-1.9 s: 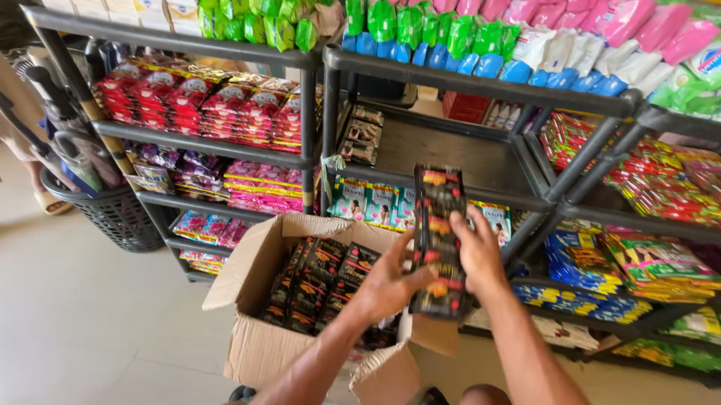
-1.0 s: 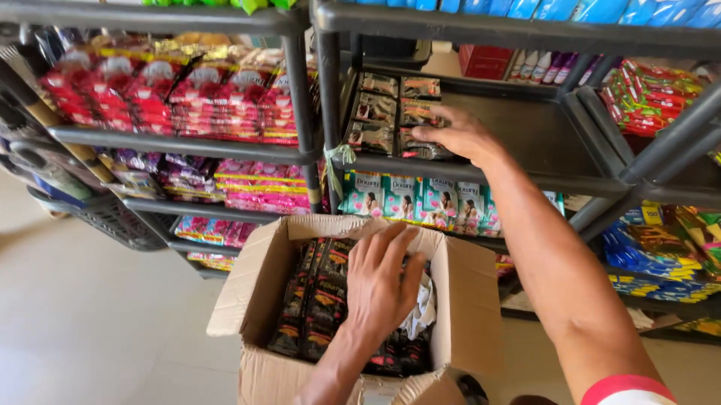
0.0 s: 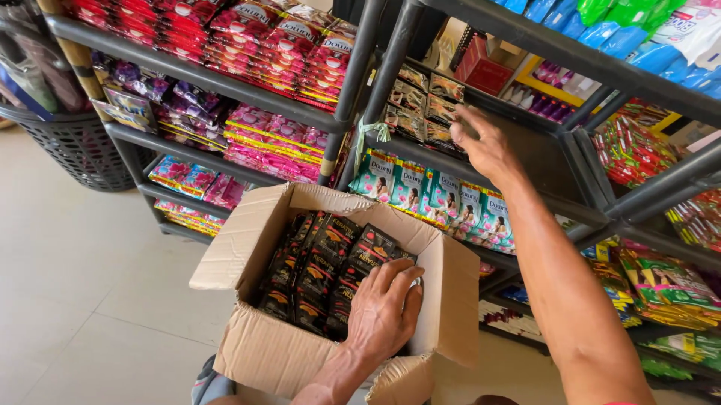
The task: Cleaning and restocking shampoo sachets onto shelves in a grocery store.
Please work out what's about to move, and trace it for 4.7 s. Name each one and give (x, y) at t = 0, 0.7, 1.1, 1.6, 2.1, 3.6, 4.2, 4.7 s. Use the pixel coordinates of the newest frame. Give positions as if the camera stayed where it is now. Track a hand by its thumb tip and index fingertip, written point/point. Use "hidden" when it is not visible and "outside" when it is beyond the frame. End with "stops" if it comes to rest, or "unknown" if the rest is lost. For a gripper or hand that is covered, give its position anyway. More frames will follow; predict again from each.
white cleaning cloth: (416, 281) (390, 304) (477, 224) (452, 264) (381, 274) (424, 259) (389, 270) (420, 299)
strip of black Keratin sachets: (367, 261) (367, 261) (367, 261) (367, 261) hidden (367, 262) (372, 279) (362, 278)
left hand: (416, 289)/(419, 270) (351, 286)/(341, 277) (378, 318)/(354, 288) (376, 292)/(341, 249) (374, 242)/(380, 248) (315, 237)/(363, 218) (361, 248)/(393, 247) (286, 231)/(345, 219)
right hand: (451, 127)/(457, 106) (406, 300)/(393, 282) (491, 249)/(501, 223) (465, 266)/(469, 244) (376, 293)/(380, 279) (437, 269)/(446, 260) (380, 282)/(394, 250) (414, 322)/(420, 283)

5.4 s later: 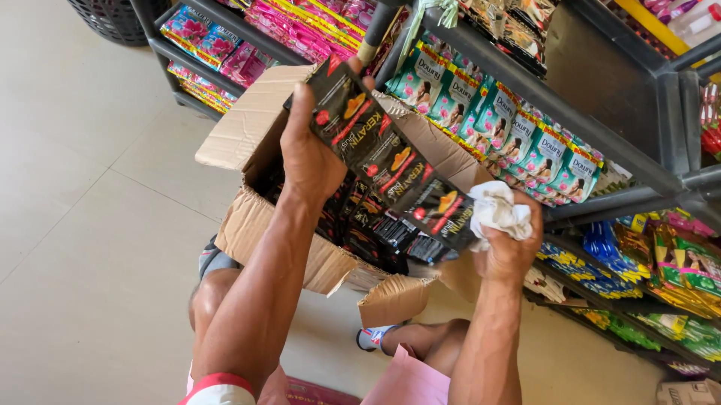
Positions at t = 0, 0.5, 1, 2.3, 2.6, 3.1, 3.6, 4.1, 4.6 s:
white cleaning cloth: (498, 211) (535, 181) (401, 191) (423, 239) (467, 207) (457, 189) (455, 203) (472, 185) (443, 228)
strip of black Keratin sachets: (389, 158) (468, 221) (366, 148) (387, 204) (382, 185) (409, 188) (398, 182) (426, 198) (394, 201)
left hand: (300, 85)/(355, 62) (452, 284)/(427, 271) (370, 146)/(401, 164) (326, 127)/(373, 140) (348, 131)/(380, 117) (418, 183)/(428, 155) (354, 125)/(404, 135) (397, 191)/(434, 199) (337, 130)/(406, 146)
right hand: (488, 228)/(514, 198) (528, 185)/(522, 178) (376, 207)/(388, 173) (397, 240)/(412, 209) (491, 196)/(504, 180) (435, 193)/(439, 192) (438, 207)/(459, 182) (463, 188)/(459, 176) (421, 241)/(441, 203)

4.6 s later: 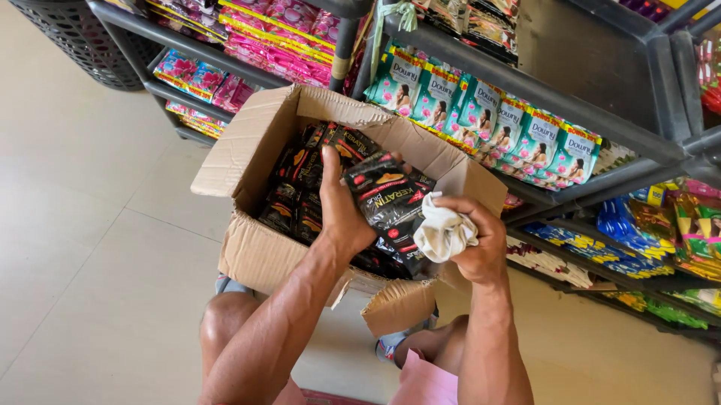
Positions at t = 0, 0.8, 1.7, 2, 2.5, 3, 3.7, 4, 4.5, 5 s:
white cleaning cloth: (444, 230) (442, 186) (457, 216) (488, 187) (407, 197) (435, 204) (434, 181) (413, 192) (418, 207) (460, 208)
strip of black Keratin sachets: (390, 208) (397, 199) (398, 208) (395, 181) (383, 193) (395, 195) (389, 188) (371, 197) (391, 195) (407, 195)
left hand: (323, 147)/(396, 151) (374, 177)/(432, 180) (350, 146)/(382, 159) (366, 150)/(402, 147) (359, 173)/(421, 178) (371, 149)/(404, 161) (411, 215)/(423, 227) (410, 226)/(415, 234) (422, 228)/(412, 243) (434, 245)/(404, 232)
right hand: (422, 245)/(438, 204) (436, 196)/(444, 166) (443, 235)/(459, 196) (476, 202)/(509, 178) (403, 210)/(407, 188) (420, 216)/(438, 189) (441, 190)/(440, 169) (403, 213)/(402, 191) (415, 214)/(422, 194) (438, 206)/(457, 179)

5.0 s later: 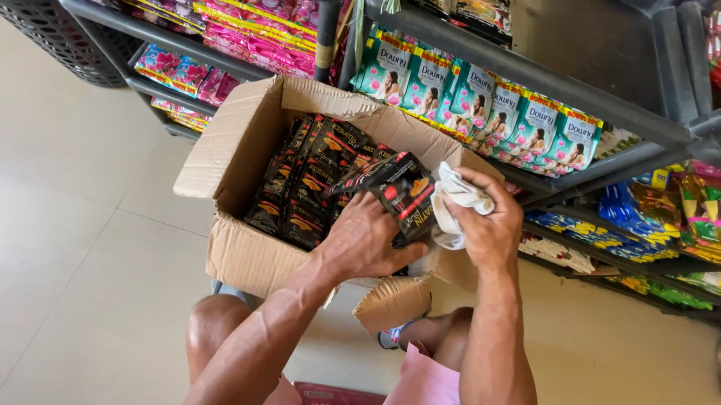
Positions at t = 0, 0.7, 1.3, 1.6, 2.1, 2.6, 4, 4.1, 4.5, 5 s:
white cleaning cloth: (457, 202) (417, 181) (450, 197) (464, 207) (450, 195) (430, 166) (403, 185) (426, 179) (421, 205) (406, 223)
strip of black Keratin sachets: (400, 194) (385, 188) (404, 198) (413, 206) (371, 168) (389, 161) (377, 176) (393, 183) (393, 179) (386, 165)
left hand: (430, 245)/(399, 232) (405, 227)/(411, 236) (416, 249)/(385, 242) (402, 207)/(408, 225) (344, 149)/(356, 131) (400, 179)/(421, 170) (387, 220)/(394, 222) (387, 215)/(400, 220) (406, 200)/(386, 143) (417, 225)/(407, 165)
right hand: (435, 201)/(453, 172) (414, 188)/(417, 157) (434, 205)/(450, 171) (455, 217)/(473, 180) (446, 197)/(460, 166) (432, 178)/(443, 141) (400, 193)/(402, 164) (428, 186)/(437, 155) (407, 209)/(414, 188) (391, 214)/(399, 200)

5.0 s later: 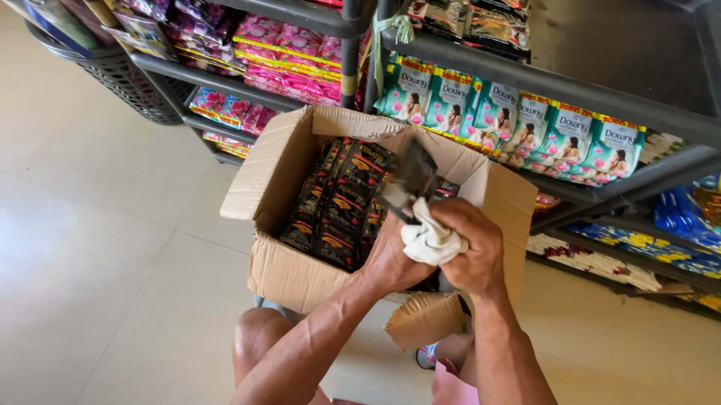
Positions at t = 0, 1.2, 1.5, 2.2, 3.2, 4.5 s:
white cleaning cloth: (431, 237) (466, 194) (433, 220) (401, 214) (451, 208) (459, 202)
strip of black Keratin sachets: (408, 182) (426, 220) (374, 172) (369, 207) (381, 191) (400, 186)
left hand: (444, 238)/(428, 180) (439, 252)/(435, 254) (389, 187)/(384, 173) (377, 176)/(420, 169) (411, 223)/(415, 203) (396, 187)/(414, 179)
right hand: (416, 229)/(422, 216) (466, 191)/(468, 166) (421, 231)/(421, 189) (381, 214)/(391, 172) (443, 198)/(443, 184) (454, 197)/(469, 178)

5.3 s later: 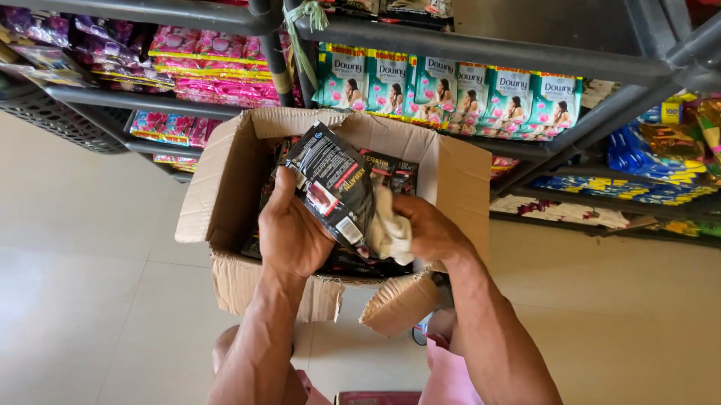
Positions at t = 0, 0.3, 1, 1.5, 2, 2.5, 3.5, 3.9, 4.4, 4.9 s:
white cleaning cloth: (390, 227) (402, 198) (392, 196) (371, 186) (388, 195) (401, 173) (438, 170) (410, 179) (415, 187) (375, 197)
strip of black Keratin sachets: (332, 186) (337, 173) (302, 182) (329, 192) (329, 193) (321, 193) (342, 195) (353, 205) (355, 195) (327, 171)
left hand: (278, 168)/(316, 154) (367, 213)/(368, 199) (224, 169)/(253, 122) (300, 187)/(336, 175) (261, 168)/(316, 142) (366, 200)/(396, 192) (308, 173)/(348, 181) (309, 183)/(355, 169) (327, 179)/(356, 165) (364, 184)/(372, 172)
right hand: (386, 239)/(385, 226) (387, 197)/(390, 184) (387, 207)/(392, 174) (353, 203)/(360, 159) (380, 210)/(382, 166) (395, 202)/(397, 169) (422, 174)/(442, 151) (405, 183)/(406, 182) (384, 197)/(400, 196) (369, 212)/(375, 183)

